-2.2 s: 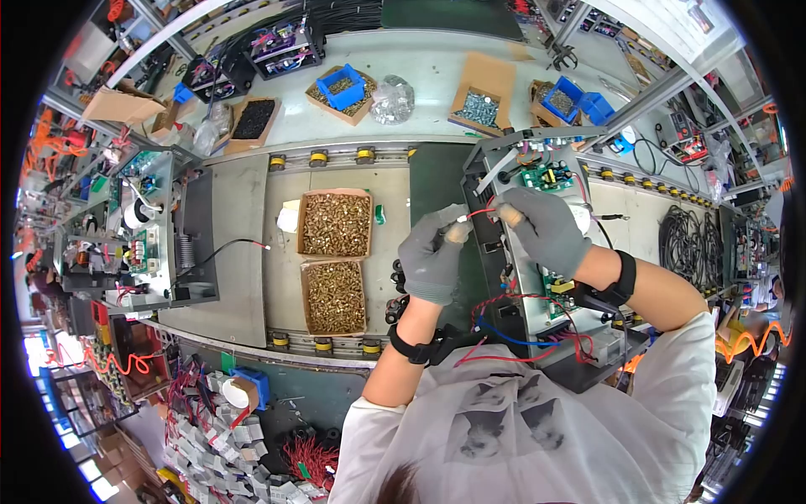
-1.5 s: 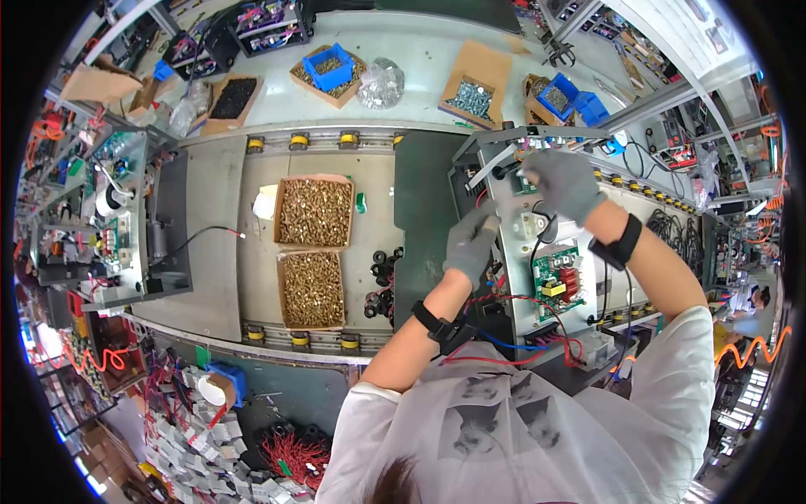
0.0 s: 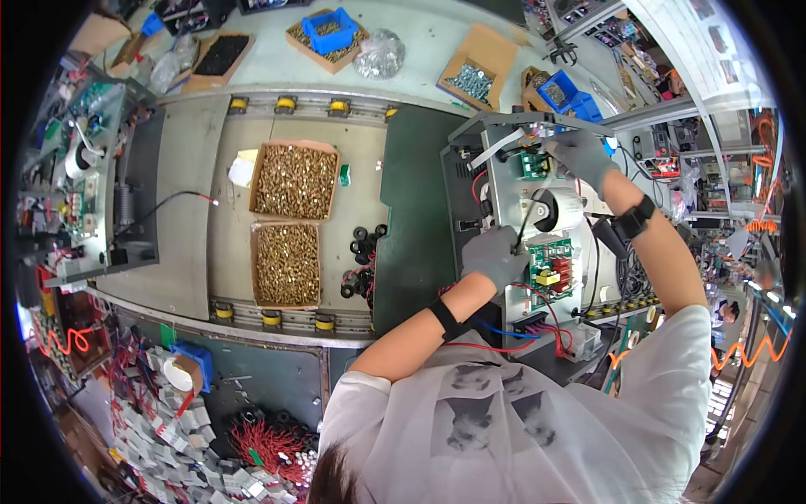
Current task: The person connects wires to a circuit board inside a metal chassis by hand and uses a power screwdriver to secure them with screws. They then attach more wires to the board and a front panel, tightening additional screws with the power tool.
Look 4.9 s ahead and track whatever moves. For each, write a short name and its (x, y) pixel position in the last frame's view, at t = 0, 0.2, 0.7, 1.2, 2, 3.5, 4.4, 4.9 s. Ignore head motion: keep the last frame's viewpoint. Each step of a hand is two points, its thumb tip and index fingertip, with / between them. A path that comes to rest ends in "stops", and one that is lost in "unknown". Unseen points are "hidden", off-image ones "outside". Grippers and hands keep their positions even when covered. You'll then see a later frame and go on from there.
black sleeved cable: (524, 223) (523, 214) (521, 226) (540, 225) hidden (524, 226) (516, 226) (516, 226)
white ribbon cable: (496, 147) (496, 147) (500, 152) (530, 169) (534, 203) hidden (530, 176) (530, 176)
left hand: (523, 250)/(510, 246) (497, 207)/(485, 187) (490, 187)/(482, 164) (542, 199)/(528, 175) (553, 240)/(568, 209) (510, 174)/(514, 153) (509, 171)/(517, 157) (550, 137)/(560, 97)
right hand: (550, 145)/(549, 152) (598, 155)/(594, 151) (543, 204)/(531, 184) (554, 192)/(545, 181) (543, 154)/(542, 148) (543, 152)/(539, 146) (541, 163)/(536, 157) (556, 167)/(550, 154)

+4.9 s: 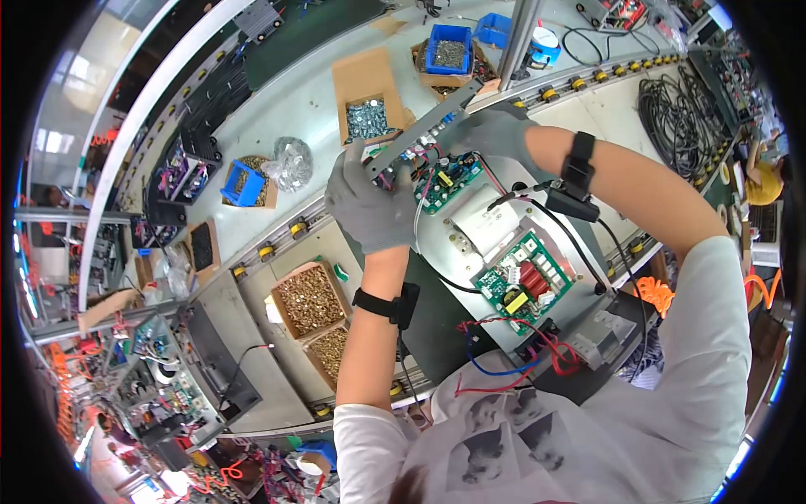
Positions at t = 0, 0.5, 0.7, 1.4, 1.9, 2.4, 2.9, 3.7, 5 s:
metal chassis with circuit boards: (497, 246) (498, 248) (495, 248) (491, 253) (489, 254) (495, 244) (495, 244) (501, 256) (517, 250)
twisted red and black wire: (491, 320) (491, 320) (491, 320) (491, 320) (491, 320) (491, 320) (491, 320) (491, 320) (564, 312)
left hand: (402, 169)/(354, 142) (420, 158)/(397, 144) (418, 155)/(397, 145) (420, 141)/(402, 115) (418, 154)/(407, 118) (372, 250)/(329, 218) (459, 364)/(445, 337) (492, 399)/(499, 380) (553, 329)/(549, 310)
right hand: (471, 156)/(457, 147) (436, 160)/(431, 148) (438, 165)/(438, 154) (436, 160)/(432, 154) (434, 160)/(426, 155) (545, 112)/(546, 116) (589, 290)/(591, 271) (600, 358)/(622, 313) (589, 318)/(581, 308)

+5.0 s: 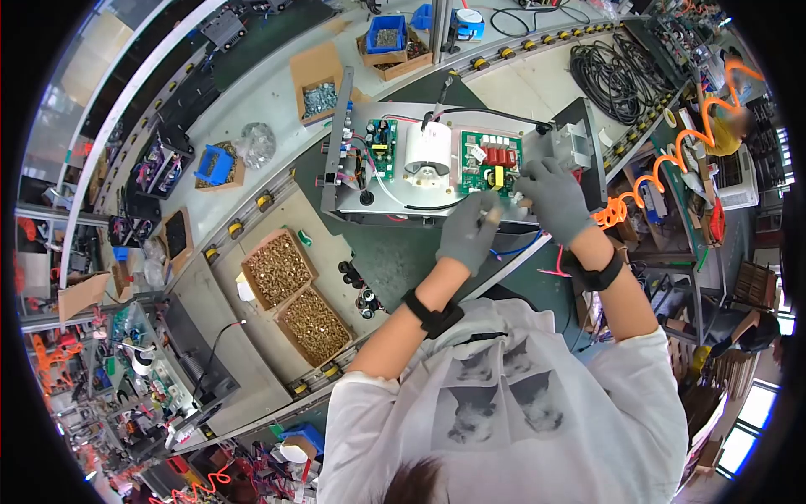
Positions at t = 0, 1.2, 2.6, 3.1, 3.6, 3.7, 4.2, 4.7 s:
left hand: (500, 212)/(493, 200) (515, 202)/(512, 198) (509, 202)/(505, 207) (478, 188)/(461, 175) (475, 195)/(460, 186) (476, 196)/(462, 187) (463, 200)/(454, 193) (477, 197)/(468, 189)
right hand: (532, 197)/(520, 186) (523, 192)/(522, 181) (529, 201)/(525, 192) (491, 192)/(483, 187) (493, 191)/(490, 185) (491, 192)/(488, 184) (493, 179)/(489, 172) (489, 191)/(485, 186)

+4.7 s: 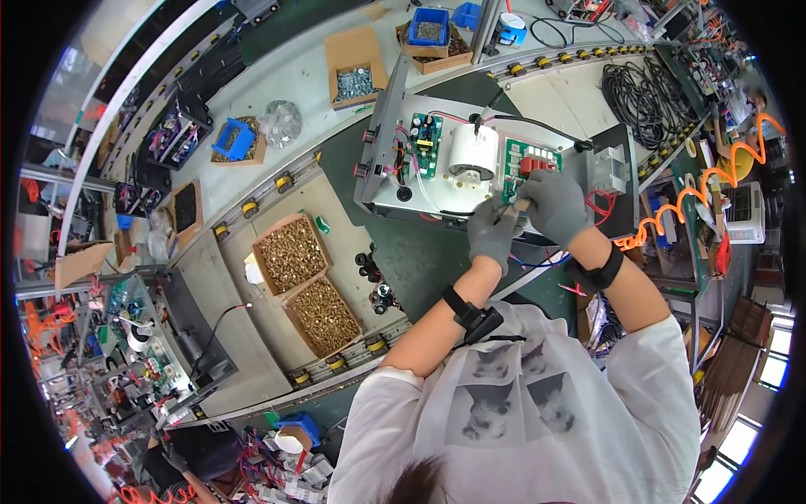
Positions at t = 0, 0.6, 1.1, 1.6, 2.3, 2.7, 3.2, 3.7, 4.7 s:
long red wire: (578, 287) (578, 287) (578, 287) (578, 287) (578, 287) (588, 264) (576, 247) (572, 248) (589, 264)
blue wire: (539, 266) (539, 266) (539, 266) (539, 266) (539, 266) (539, 266) (559, 245) (537, 234) (603, 266)
black sleeved cable: (456, 214) (456, 212) (456, 214) (454, 213) (459, 212) (455, 210) (474, 213) stops
left hand: (515, 206)/(505, 197) (511, 203)/(508, 205) (503, 210)/(504, 207) (516, 198)/(511, 200) (517, 205)/(513, 199) (515, 194)/(508, 199) (556, 272)/(553, 268) (509, 254)/(509, 236) (581, 310)/(594, 295)
right hand: (529, 203)/(526, 198) (522, 214)/(522, 205) (525, 213)/(521, 205) (522, 223)/(525, 213) (558, 283)/(558, 251) (590, 288)/(591, 278) (568, 273)/(572, 261) (557, 272)/(557, 262) (604, 285)/(612, 274)

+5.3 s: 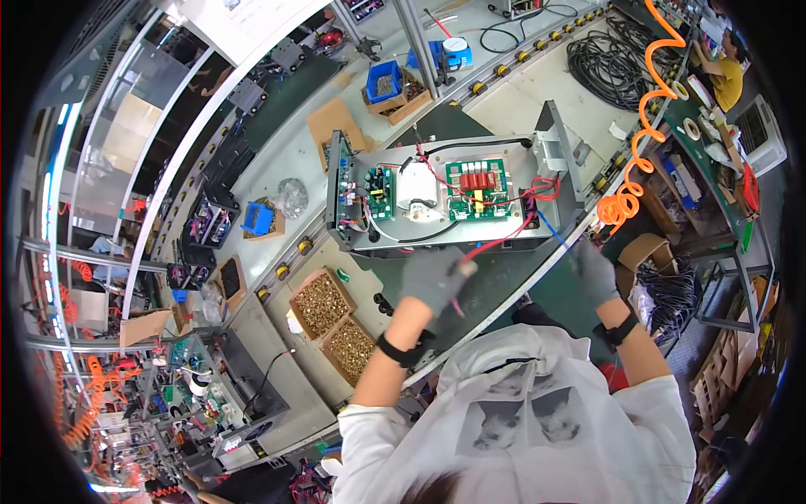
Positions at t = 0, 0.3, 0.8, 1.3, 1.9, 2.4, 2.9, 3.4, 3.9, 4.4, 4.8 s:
power screwdriver: hidden hidden hidden (606, 265) (480, 380) (504, 347) (502, 360) (519, 356) (551, 363) (561, 382) (542, 377)
long red wire: (497, 242) (486, 218) (484, 239) (513, 266) stops
blue wire: (558, 237) (533, 260) stops
small brass screw: hidden hidden hidden hidden hidden hidden hidden hidden hidden (510, 355) (488, 351)
left hand: (472, 266)/(459, 265) (440, 217)/(441, 209) (437, 261)/(432, 238) (484, 311)/(475, 302) (445, 382)/(450, 372) (318, 314)/(311, 312) (320, 316)/(326, 317) (291, 322)/(292, 319) (409, 341)/(404, 342) (494, 350)/(506, 349) (479, 342)/(487, 346)
right hand: (575, 265)/(580, 251) (586, 277)/(591, 269) (591, 244)/(594, 235) (624, 252)/(614, 235) (475, 382)/(464, 360) (520, 375)/(517, 357) (511, 392)/(510, 370) (530, 385)/(525, 361) (561, 391)/(559, 361) (572, 415)/(562, 382) (554, 408)/(543, 371)

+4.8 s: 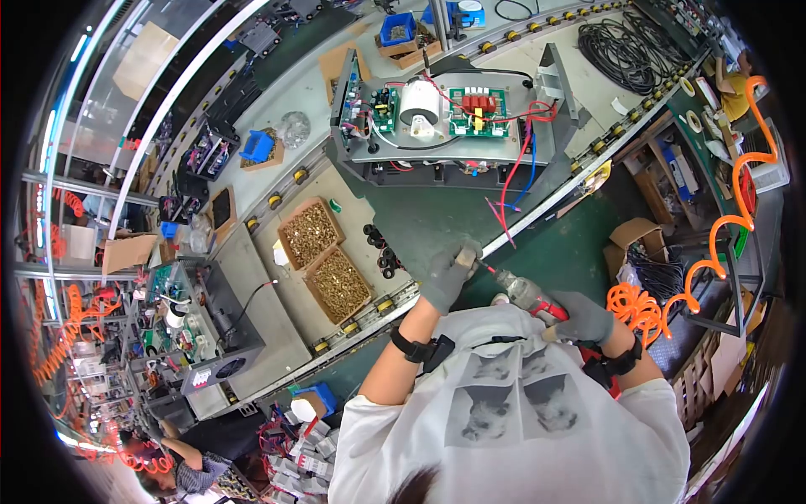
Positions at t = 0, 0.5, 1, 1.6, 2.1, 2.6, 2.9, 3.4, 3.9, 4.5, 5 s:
power screwdriver: (535, 300) (527, 288) (560, 280) (475, 235) (462, 248) (452, 241) (428, 191) (429, 191) (418, 186) (411, 185) (427, 202)
long red wire: (510, 179) (510, 179) (491, 189) (458, 146) (454, 159) (461, 157) (452, 117) (455, 121) (463, 118) (462, 127) (462, 127)
small brass screw: (480, 262) (482, 245) (525, 210) (423, 162) (419, 179) (418, 174) (406, 125) (417, 119) hidden hidden hidden
left hand: (471, 249)/(479, 257) (459, 226)/(477, 242) (475, 236)/(486, 234) (408, 155)/(412, 150) (409, 177)/(413, 165) (409, 182)/(417, 166) (404, 128)/(411, 116) (410, 121)/(391, 94) (433, 123)/(411, 89) (432, 125)/(413, 94) (416, 113)/(398, 93)
right hand: (547, 337)/(536, 295) (534, 322)/(525, 291) (559, 316)/(556, 299) (478, 277)/(480, 260) (464, 290)/(461, 270) (450, 269)/(447, 265) (423, 204)/(416, 206) (421, 202)/(416, 200) (411, 191)/(404, 196) (397, 185)/(403, 191) (416, 217)/(424, 208)

